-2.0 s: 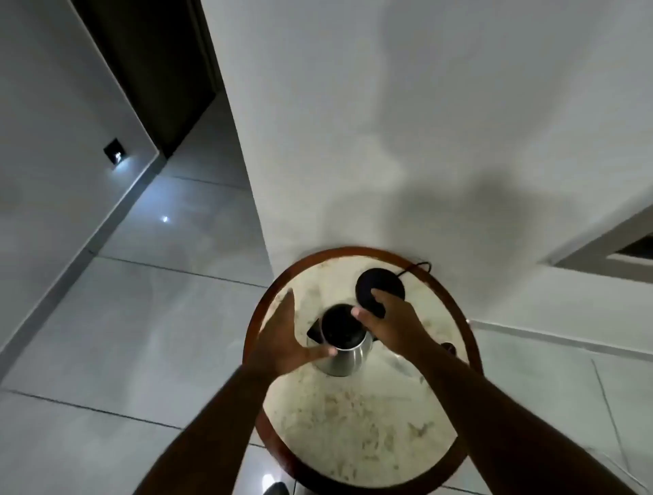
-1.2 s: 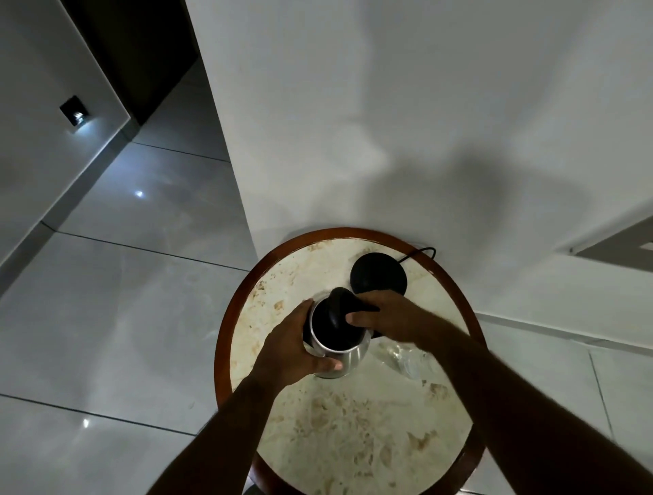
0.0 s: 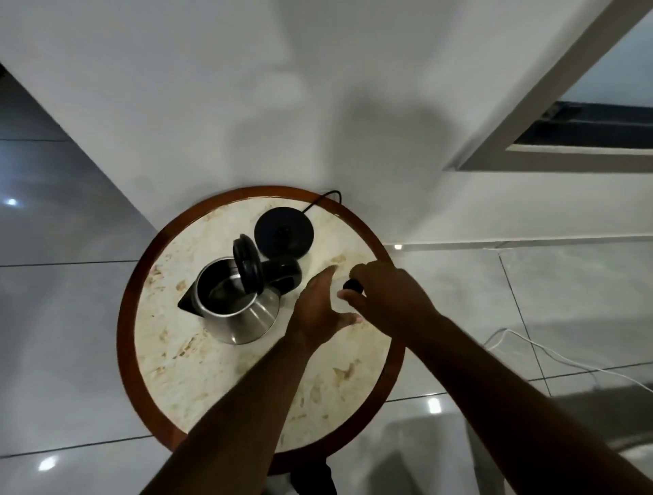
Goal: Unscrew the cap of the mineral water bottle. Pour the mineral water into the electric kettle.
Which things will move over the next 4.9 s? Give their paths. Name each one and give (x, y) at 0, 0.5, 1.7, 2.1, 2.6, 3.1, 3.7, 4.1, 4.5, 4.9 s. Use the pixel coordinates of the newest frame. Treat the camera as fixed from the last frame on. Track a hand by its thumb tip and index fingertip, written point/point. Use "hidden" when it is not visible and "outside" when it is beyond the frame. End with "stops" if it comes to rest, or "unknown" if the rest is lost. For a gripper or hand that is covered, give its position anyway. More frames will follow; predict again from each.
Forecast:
clear plastic water bottle: (341, 300) (342, 296) (339, 293) (338, 297) (316, 327) (255, 387) stops
dark bottle cap: (353, 288) (349, 285) (366, 321) (363, 322) stops
left hand: (364, 317)/(342, 270) (351, 311)/(345, 282) (352, 312)/(344, 272) (337, 314)/(328, 281) (227, 348)/(176, 309) (231, 322)/(207, 260) stops
right hand: (338, 289)/(350, 282) (358, 289)/(346, 277) (365, 323)/(364, 324) (321, 312)/(344, 275) (292, 347)/(312, 320) (235, 388)/(243, 366) (228, 366)/(234, 372) (231, 367)/(236, 372) (233, 385)/(235, 363) (230, 380)/(237, 371)

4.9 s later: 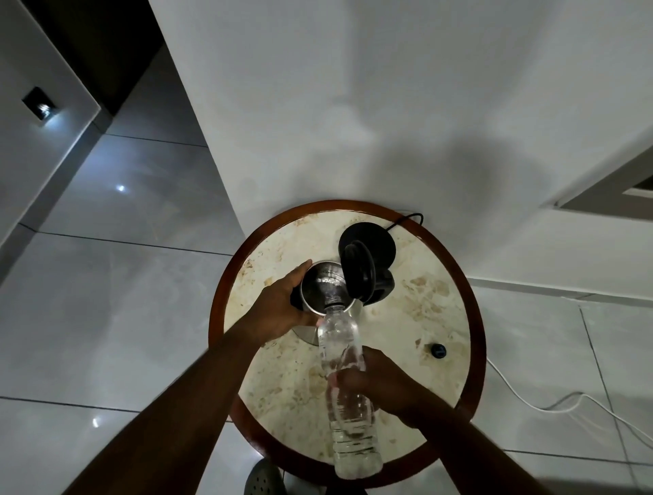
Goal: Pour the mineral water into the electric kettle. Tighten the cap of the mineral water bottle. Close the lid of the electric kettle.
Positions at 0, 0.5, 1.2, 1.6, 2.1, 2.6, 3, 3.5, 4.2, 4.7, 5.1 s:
steel electric kettle with black lid: (328, 296) (330, 300) (330, 300) (330, 300) (330, 300) (330, 300) (330, 300) (330, 300) (330, 304) (326, 304) (344, 299)
clear plastic water bottle: (347, 394) (339, 362) (404, 341) (412, 342) (412, 341) (405, 337) (407, 338) (410, 344) stops
dark bottle cap: (438, 351) (438, 351) (441, 350) (462, 333) (441, 337) (433, 333) (436, 335) (441, 340) stops
left hand: (320, 324)/(309, 263) (366, 368)/(351, 348) (434, 361)/(417, 325) (438, 366)/(433, 319) (434, 364)/(443, 327) (425, 358)/(425, 322) (425, 360)/(430, 325) (424, 368)/(412, 321) (338, 325)/(318, 264) (334, 324)/(315, 265) (353, 320)/(334, 265)
right hand: (328, 379)/(330, 372) (328, 389)/(337, 348) (435, 369)/(435, 336) (450, 334)/(453, 320) (462, 360)/(442, 342) (430, 341)/(420, 327) (430, 341)/(435, 324) (425, 346)/(436, 311) (340, 269)/(356, 256) (324, 291)/(352, 280) (376, 295)/(377, 284)

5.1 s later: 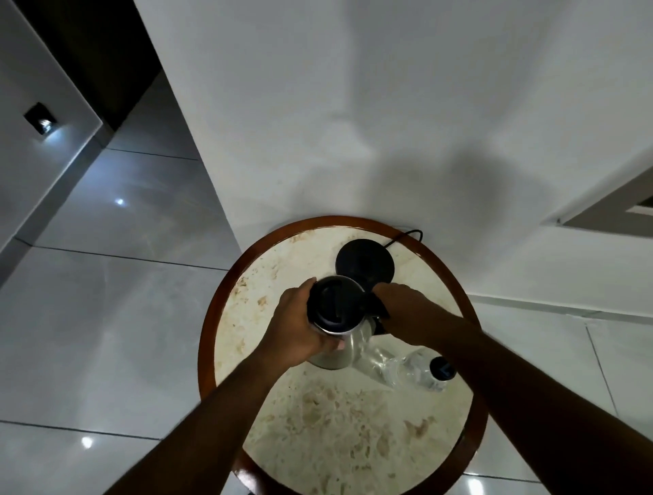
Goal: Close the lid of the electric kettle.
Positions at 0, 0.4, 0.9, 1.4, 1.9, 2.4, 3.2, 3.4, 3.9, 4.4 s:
steel electric kettle with black lid: (340, 320) (376, 243) (385, 243) (385, 246) (381, 248) stops
left hand: (348, 345)/(329, 285) (382, 263)/(372, 214) (392, 256)/(384, 214) (388, 256)/(377, 200) (387, 255)/(374, 197) (377, 236)/(372, 207) (375, 243)/(370, 209) (374, 242)/(370, 208) (375, 244)/(369, 208) (379, 248)/(370, 207)
right hand: (373, 317)/(374, 305) (418, 236)/(419, 229) (425, 236)/(427, 231) (427, 245)/(444, 222) (425, 244)/(445, 214) (416, 243)/(430, 218) stops

